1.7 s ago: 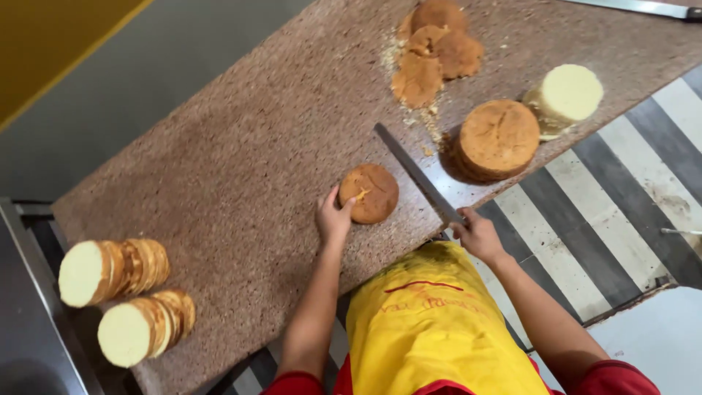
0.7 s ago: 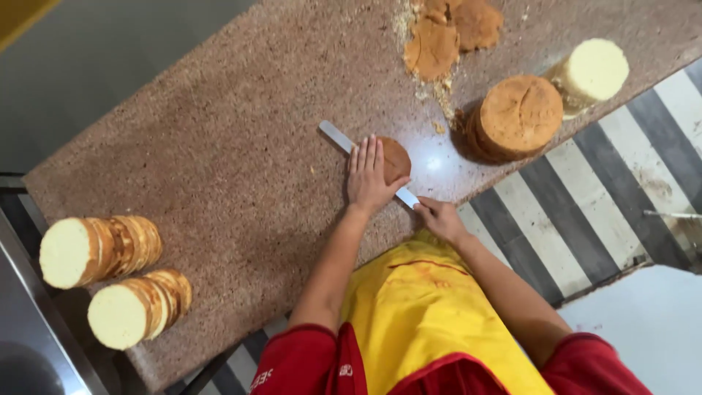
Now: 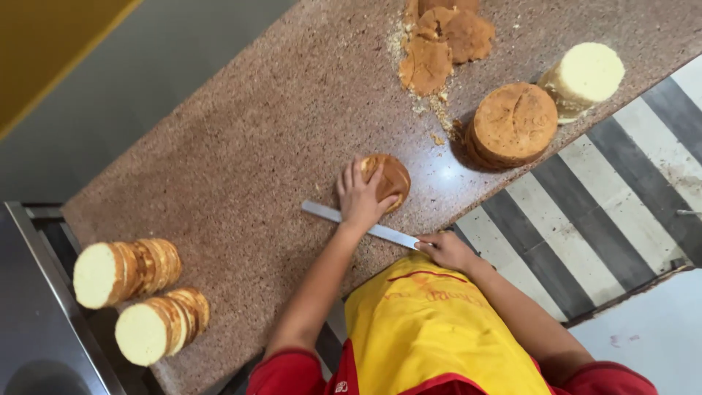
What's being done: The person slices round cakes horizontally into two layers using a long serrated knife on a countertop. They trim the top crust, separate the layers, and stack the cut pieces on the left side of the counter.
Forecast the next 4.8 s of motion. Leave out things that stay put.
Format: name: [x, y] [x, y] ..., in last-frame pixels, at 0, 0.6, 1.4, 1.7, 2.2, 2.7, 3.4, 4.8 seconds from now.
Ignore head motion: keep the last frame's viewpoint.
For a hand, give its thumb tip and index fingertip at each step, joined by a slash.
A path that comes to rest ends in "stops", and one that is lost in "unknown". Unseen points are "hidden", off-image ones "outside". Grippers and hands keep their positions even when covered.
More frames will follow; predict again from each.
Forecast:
long serrated knife: [378, 230] [433, 196] [385, 182] [404, 208] [374, 223] [445, 211] [401, 185] [478, 196]
round brown sponge cake: [381, 183] [374, 183] [379, 177] [386, 182] [386, 183] [380, 180] [392, 176] [391, 167]
thin folded brown cake crust: [381, 179] [409, 84] stops
pale round cake layer: hidden hidden hidden hidden [387, 180] [310, 139] [310, 139] [390, 164]
left hand: [396, 195]/[380, 161] [394, 176]/[392, 153] [380, 170]/[361, 148] [393, 175]/[381, 152] [383, 176]/[363, 151] [407, 177]/[400, 153] [393, 173]/[380, 157] [400, 180]/[408, 175]
right hand: [419, 245]/[415, 238] [465, 229]/[462, 226] [417, 202]/[413, 203] [436, 227]/[432, 222] [416, 235]/[411, 228] [475, 243]/[474, 241] [432, 209]/[430, 204] [504, 242]/[503, 237]

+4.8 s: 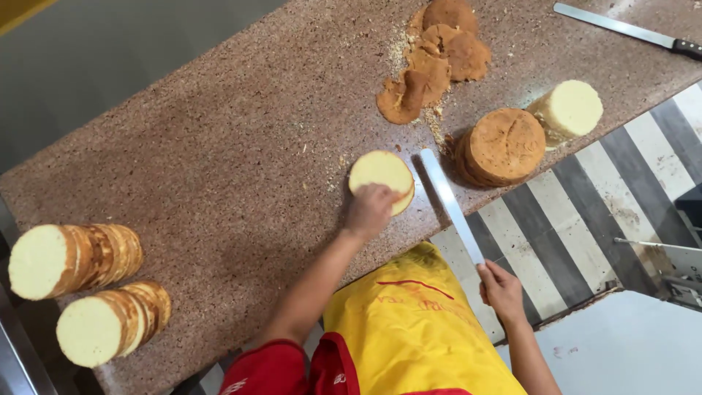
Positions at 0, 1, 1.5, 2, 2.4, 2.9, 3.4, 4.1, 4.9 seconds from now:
long serrated knife: [458, 222] [403, 226] [387, 130] [389, 175] [411, 205] [420, 203] [396, 212] [365, 221] [428, 216]
round brown sponge cake: [382, 184] [322, 238] [90, 338] [87, 339] [84, 341] stops
round golden sponge cake: [507, 144] [507, 144] [507, 144] [507, 144] [503, 147] [370, 207] [367, 207] [369, 203] [375, 210]
left hand: [388, 198]/[397, 194] [316, 246]/[295, 232] [86, 345]/[78, 344] [368, 192]/[358, 171] [492, 154]/[465, 134] [379, 204]/[358, 174] [392, 209]/[365, 174] [397, 209]/[369, 172] [391, 200]/[393, 173]
right hand: [479, 270]/[478, 265] [436, 256]/[432, 249] [414, 167]/[412, 159] [416, 204]/[417, 202] [441, 238]/[441, 225] [452, 238]/[452, 228] [431, 251]/[428, 242] [407, 253]/[402, 243] [461, 249]/[463, 242]

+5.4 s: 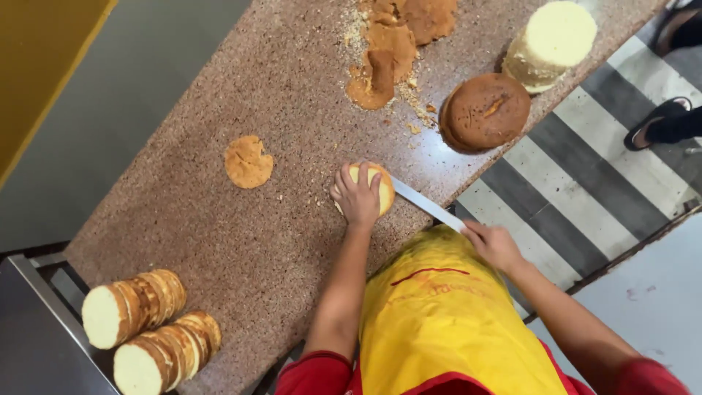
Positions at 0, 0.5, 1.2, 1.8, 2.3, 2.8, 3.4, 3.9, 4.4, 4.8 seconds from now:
long serrated knife: [428, 205] [429, 209] [364, 238] [428, 197] [380, 182] [395, 203] [410, 222] [456, 178] [459, 194] [453, 194]
round golden sponge cake: [365, 190] [372, 189] [373, 185] [365, 184] [371, 176] [368, 179] [371, 173] [371, 173] [367, 181] [372, 175]
pale round cake layer: hidden hidden [371, 186] [284, 159] [284, 159] [284, 159] [290, 155] [309, 143] [373, 176] hidden
left hand: [379, 175]/[365, 161] [376, 183]/[368, 163] [358, 177]/[341, 158] [386, 172]/[371, 154] [372, 165]/[347, 156] [374, 169]/[359, 155] [287, 158]/[251, 154] [312, 153]/[302, 145] [355, 206]/[360, 202] [350, 185]/[359, 184]
right hand: [455, 223]/[453, 216] [455, 222]/[451, 214] [403, 237]/[398, 229] [458, 223]/[458, 216] [415, 201]/[415, 200] [432, 222]/[430, 215] [452, 244]/[453, 235] [492, 217]/[494, 210] [479, 233]/[482, 219] [484, 233]/[480, 222]

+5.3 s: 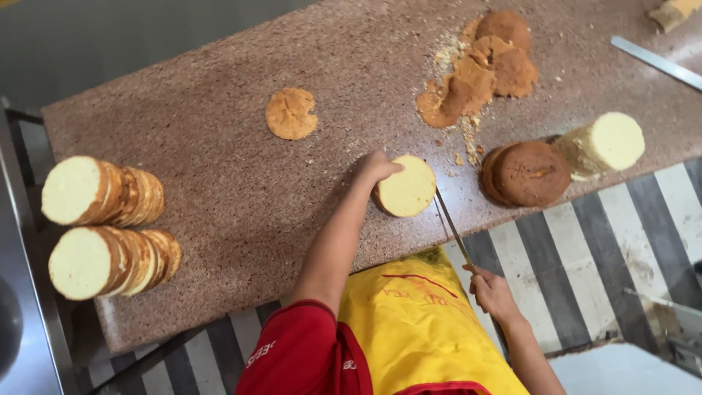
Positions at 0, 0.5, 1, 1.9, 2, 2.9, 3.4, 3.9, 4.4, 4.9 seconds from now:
long serrated knife: [456, 236] [380, 214] [298, 128] [438, 112] [438, 106] [440, 202] [431, 237] [387, 218] [364, 210] [376, 243]
round golden sponge cake: [405, 185] [328, 219] [209, 284] [179, 246] stops
round dark brown cracked sponge cake: [533, 173] [533, 173] [533, 173] [533, 173] [533, 173] [388, 189] [373, 193] [371, 196] [376, 198] [380, 203]
thin folded brown cake crust: [443, 102] [443, 102] [443, 102] [453, 92] [457, 89] [416, 109] stops
thin golden cake crust: [292, 113] [292, 113] [298, 96] [418, 34] stops
left hand: [402, 169]/[387, 161] [309, 229]/[303, 212] [197, 302]/[196, 287] [275, 207]/[257, 201] [350, 186]/[338, 171] [374, 189]/[360, 170] [392, 204]/[377, 167] [395, 207]/[374, 165] [400, 212]/[385, 169] [396, 161]/[384, 146]
right hand: [476, 279]/[463, 268] [412, 247]/[406, 236] [315, 155]/[320, 154] [450, 153]/[452, 151] [443, 157]/[446, 155] [456, 241]/[463, 230] [451, 273]/[451, 266] [409, 249]/[410, 242] [396, 246]/[394, 239] [408, 263]/[406, 254]

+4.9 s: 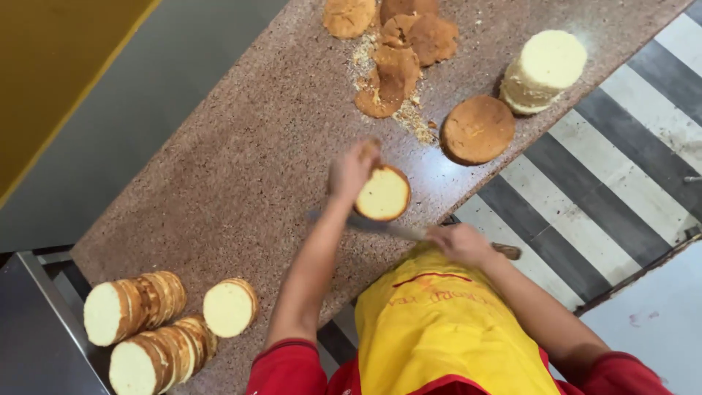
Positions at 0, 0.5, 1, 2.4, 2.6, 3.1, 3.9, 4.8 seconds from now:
long serrated knife: [395, 230] [444, 205] [388, 187] [450, 202] [419, 194] [389, 183] [397, 217] [472, 194]
round dark brown cracked sponge cake: [382, 193] [385, 180] [381, 181] [385, 185] [385, 185] [385, 177] [388, 180] [385, 170]
thin dark brown cake crust: [369, 154] [389, 86] stops
pale round cake layer: hidden hidden hidden [304, 153] [304, 153] [304, 153] [304, 153] [388, 169]
left hand: [378, 148]/[364, 139] [402, 179]/[397, 163] [382, 169]/[360, 157] [402, 183]/[395, 159] [395, 173]/[380, 157] [387, 176]/[372, 161] [403, 172]/[393, 153] [416, 190]/[413, 175]
right hand: [432, 237]/[428, 229] [473, 238]/[471, 235] [426, 208]/[424, 204] [483, 231]/[482, 228] [456, 223]/[455, 219] [423, 204]/[421, 199] [439, 234]/[437, 229] [495, 236]/[499, 224]

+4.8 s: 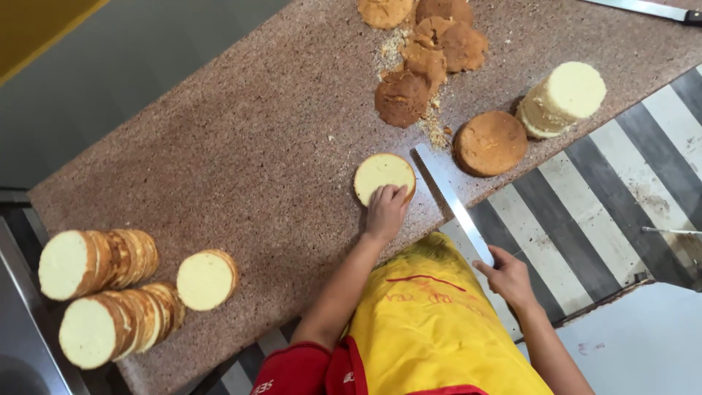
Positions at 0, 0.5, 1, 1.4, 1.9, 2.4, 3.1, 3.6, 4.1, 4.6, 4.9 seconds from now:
long serrated knife: [462, 217] [453, 221] [426, 202] [349, 207] [360, 156] [385, 144] [445, 205] [430, 209] [419, 232] [395, 220] [404, 243]
round dark brown cracked sponge cake: [385, 182] [388, 191] [353, 223] [182, 298] [205, 279] [179, 290] stops
round smooth orange-brown sponge cake: [490, 144] [490, 144] [490, 144] [490, 144] [490, 144] [490, 144] [415, 160] [365, 191] stops
left hand: [408, 205]/[408, 189] [384, 171]/[365, 168] [352, 212]/[341, 198] [196, 304]/[185, 291] [199, 300]/[205, 297] [366, 192]/[364, 188] [391, 162]/[377, 145] [386, 192]/[370, 159] [390, 192]/[367, 159] [400, 197]/[368, 156] [400, 200]/[370, 158]
right hand: [478, 262]/[483, 251] [484, 261]/[473, 255] [456, 236]/[454, 230] [391, 220]/[390, 218] [398, 183]/[398, 182] [408, 169]/[406, 172] [454, 233]/[459, 218] [461, 244]/[463, 234] [440, 258]/[440, 247] [416, 248]/[415, 239] [424, 261]/[422, 252]

